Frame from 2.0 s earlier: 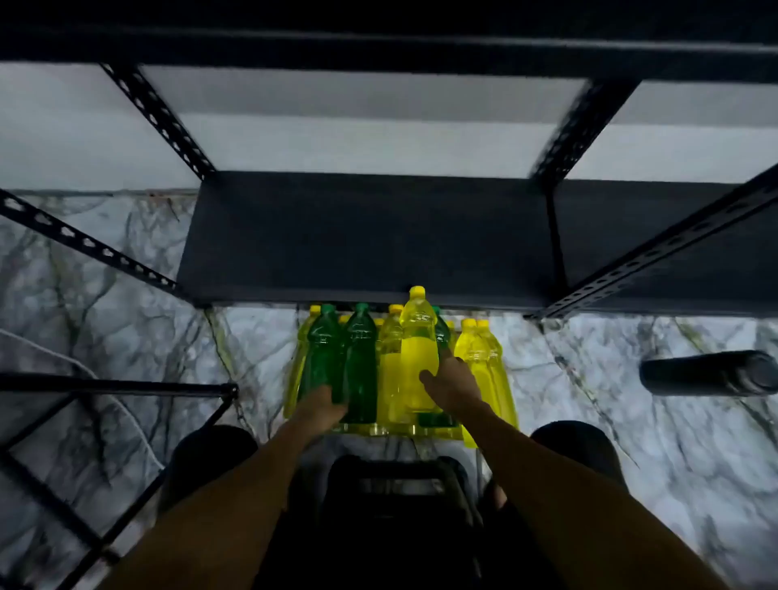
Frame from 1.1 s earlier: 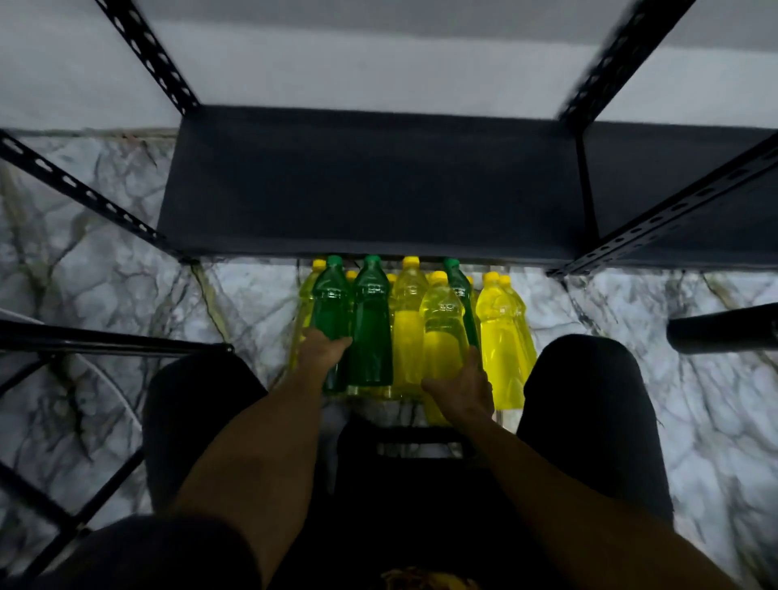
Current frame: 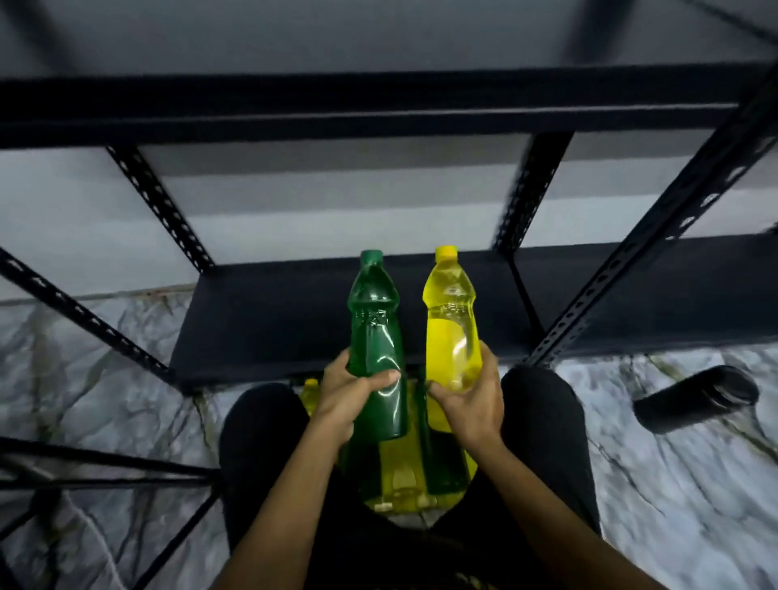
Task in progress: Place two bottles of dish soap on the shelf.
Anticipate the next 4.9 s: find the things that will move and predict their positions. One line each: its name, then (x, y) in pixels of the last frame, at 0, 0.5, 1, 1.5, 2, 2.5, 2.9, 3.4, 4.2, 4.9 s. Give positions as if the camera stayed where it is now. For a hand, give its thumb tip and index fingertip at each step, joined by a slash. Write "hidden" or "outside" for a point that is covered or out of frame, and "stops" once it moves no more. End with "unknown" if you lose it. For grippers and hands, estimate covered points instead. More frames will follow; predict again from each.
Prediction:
yellow dish soap bottle: (451, 331) (524, 169) outside outside outside outside outside outside outside outside
green dish soap bottle: (377, 346) (393, 186) outside outside outside outside outside outside outside outside
left hand: (400, 379)/(381, 353) (429, 266)/(396, 212) outside outside outside outside outside outside outside outside
right hand: (423, 385)/(476, 343) (449, 266)/(555, 204) outside outside outside outside outside outside outside outside

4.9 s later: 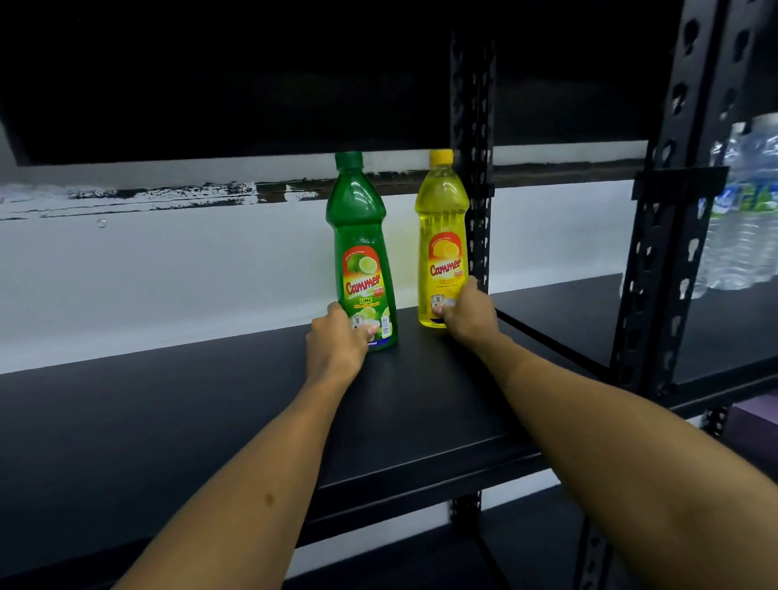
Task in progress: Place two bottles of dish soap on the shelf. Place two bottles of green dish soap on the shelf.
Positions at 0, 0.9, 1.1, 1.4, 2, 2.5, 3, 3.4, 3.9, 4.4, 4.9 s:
yellow dish soap bottle: (441, 240) (432, 236) (426, 244) stops
green dish soap bottle: (361, 252) (362, 249) (362, 249) (383, 251) (465, 243) (453, 240) (453, 260) stops
left hand: (372, 321)/(347, 316) (373, 315)/(348, 308) (373, 322)/(350, 308) (356, 356)/(352, 332) (357, 360)/(356, 364) (361, 359)/(363, 365) (367, 377)/(368, 394) (361, 437)/(351, 480) outside outside outside
right hand: (434, 308)/(459, 291) (428, 282)/(469, 253) (389, 270)/(421, 242) (377, 316)/(399, 291) (461, 303)/(479, 288) (449, 298)/(481, 291) (437, 364)/(445, 334) (418, 416)/(431, 419) outside/(371, 586) outside outside

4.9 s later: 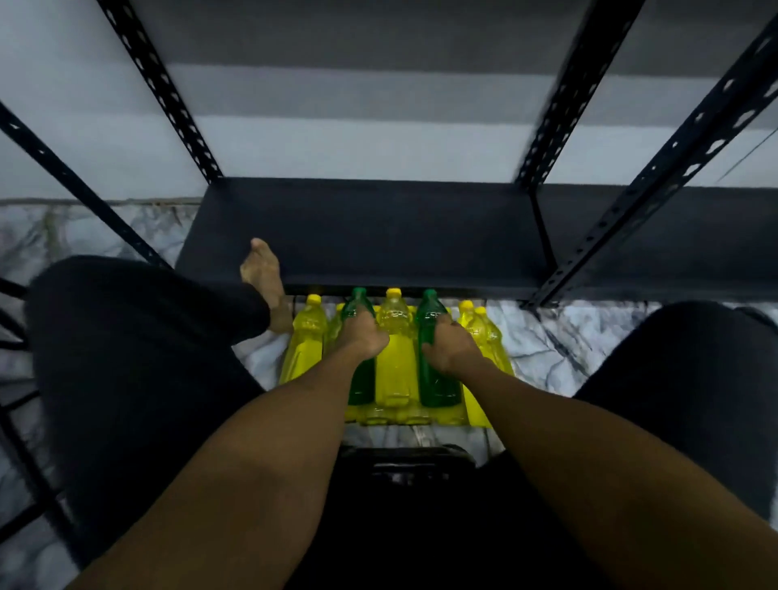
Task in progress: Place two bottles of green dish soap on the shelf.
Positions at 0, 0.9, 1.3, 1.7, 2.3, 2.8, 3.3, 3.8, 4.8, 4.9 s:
green dish soap bottle: (359, 344) (359, 330) (357, 329) (358, 329) (388, 288) (442, 115) hidden hidden outside outside
green dish soap bottle: (434, 347) (428, 317) (425, 319) (434, 322) (466, 285) (562, 45) hidden hidden outside hidden
left hand: (383, 334)/(359, 308) (373, 327)/(337, 335) (376, 326)/(345, 334) (377, 324)/(352, 337) (406, 285)/(388, 287) (461, 151)/(435, 140) outside outside outside outside
right hand: (425, 346)/(440, 325) (412, 332)/(447, 325) (414, 335)/(447, 326) (419, 335)/(446, 330) (450, 292)/(474, 288) (488, 147)/(553, 130) outside unknown

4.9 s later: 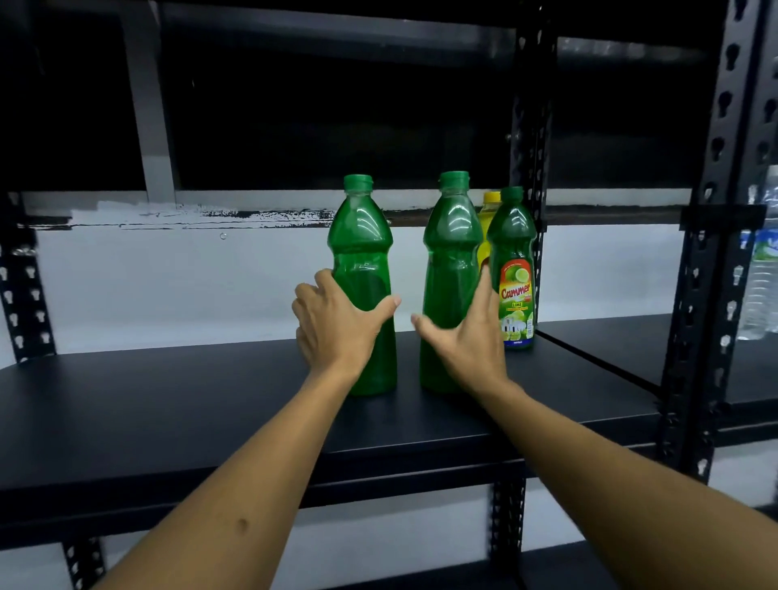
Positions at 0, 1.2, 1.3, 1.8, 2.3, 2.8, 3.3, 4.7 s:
green dish soap bottle: (362, 286) (366, 282) (366, 282) (354, 281) (397, 280) (449, 278) (449, 278) (426, 266)
green dish soap bottle: (451, 283) (427, 278) (428, 277) (430, 275) (482, 277) (538, 274) stops
left hand: (396, 297)/(329, 275) (381, 342)/(346, 311) (372, 341)/(344, 306) (365, 337)/(341, 313) (411, 347)/(375, 328) (457, 346)/(421, 328) (449, 368)/(418, 335) (389, 350)/(372, 361)
right hand: (412, 311)/(480, 264) (436, 335)/(458, 323) (438, 334)/(454, 321) (411, 343)/(442, 319) (467, 349)/(494, 331) (527, 342)/(551, 321) (530, 341)/(559, 328) (421, 325)/(441, 301)

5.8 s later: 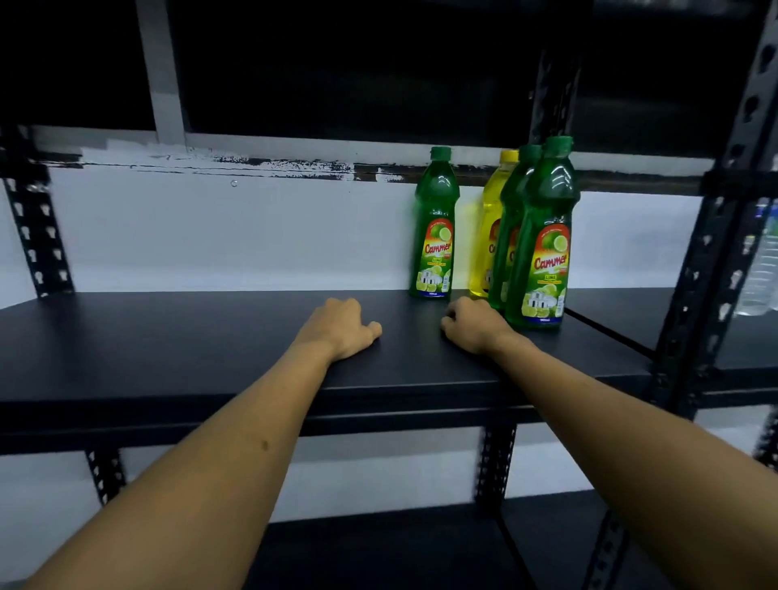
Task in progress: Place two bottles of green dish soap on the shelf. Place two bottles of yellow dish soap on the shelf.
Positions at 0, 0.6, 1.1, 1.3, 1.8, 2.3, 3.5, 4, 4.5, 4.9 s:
yellow dish soap bottle: hidden outside outside outside outside outside outside outside (337, 298) (318, 245)
yellow dish soap bottle: hidden outside outside outside outside outside outside outside (478, 325) (460, 244)
left hand: (374, 324)/(351, 335) (355, 485)/(344, 409) outside outside outside outside outside outside/(340, 501) (391, 315)/(337, 282) (361, 255)/(314, 232)
right hand: (445, 319)/(449, 328) (438, 475)/(460, 409) outside outside outside outside outside (459, 577)/(521, 483) (442, 323)/(510, 249) (424, 233)/(493, 188)

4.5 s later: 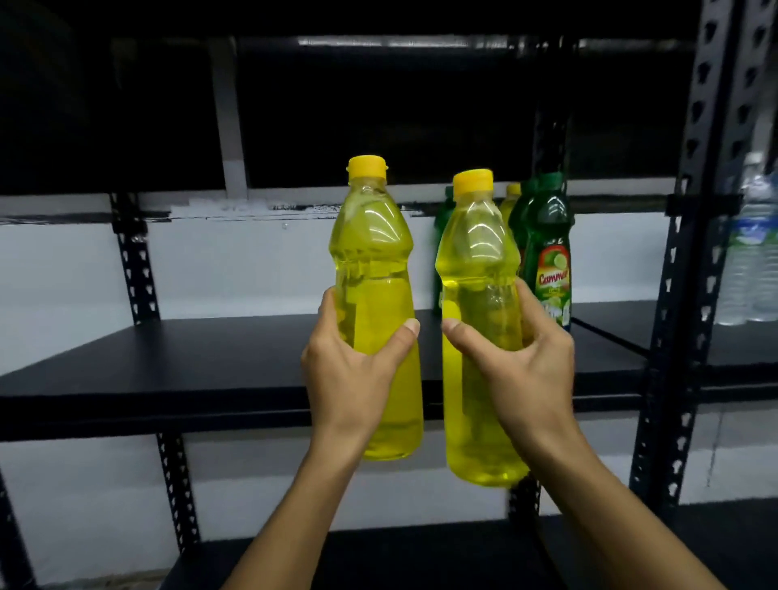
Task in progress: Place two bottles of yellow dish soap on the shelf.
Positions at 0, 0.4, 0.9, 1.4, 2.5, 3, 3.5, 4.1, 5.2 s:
yellow dish soap bottle: (376, 308) (359, 273) (363, 270) (359, 264) (365, 260) (360, 259) (362, 260) (373, 259) (402, 259)
yellow dish soap bottle: (481, 328) (467, 267) (432, 269) (417, 262) (424, 260) (433, 258) (437, 258) (462, 256) (457, 253)
left hand: (413, 318)/(375, 297) (391, 279)/(355, 264) (388, 277)/(346, 256) (384, 290)/(338, 268) (366, 301)/(348, 270) (345, 298)/(336, 294) (369, 314)/(351, 305) (375, 316)/(362, 301) (380, 333)/(369, 327)
right hand: (447, 321)/(499, 270) (436, 261)/(488, 225) (411, 262)/(450, 235) (395, 298)/(432, 279) (416, 294)/(444, 275) (446, 291)/(457, 279) (423, 302)/(462, 292) (462, 301)/(481, 293) (391, 317)/(422, 283)

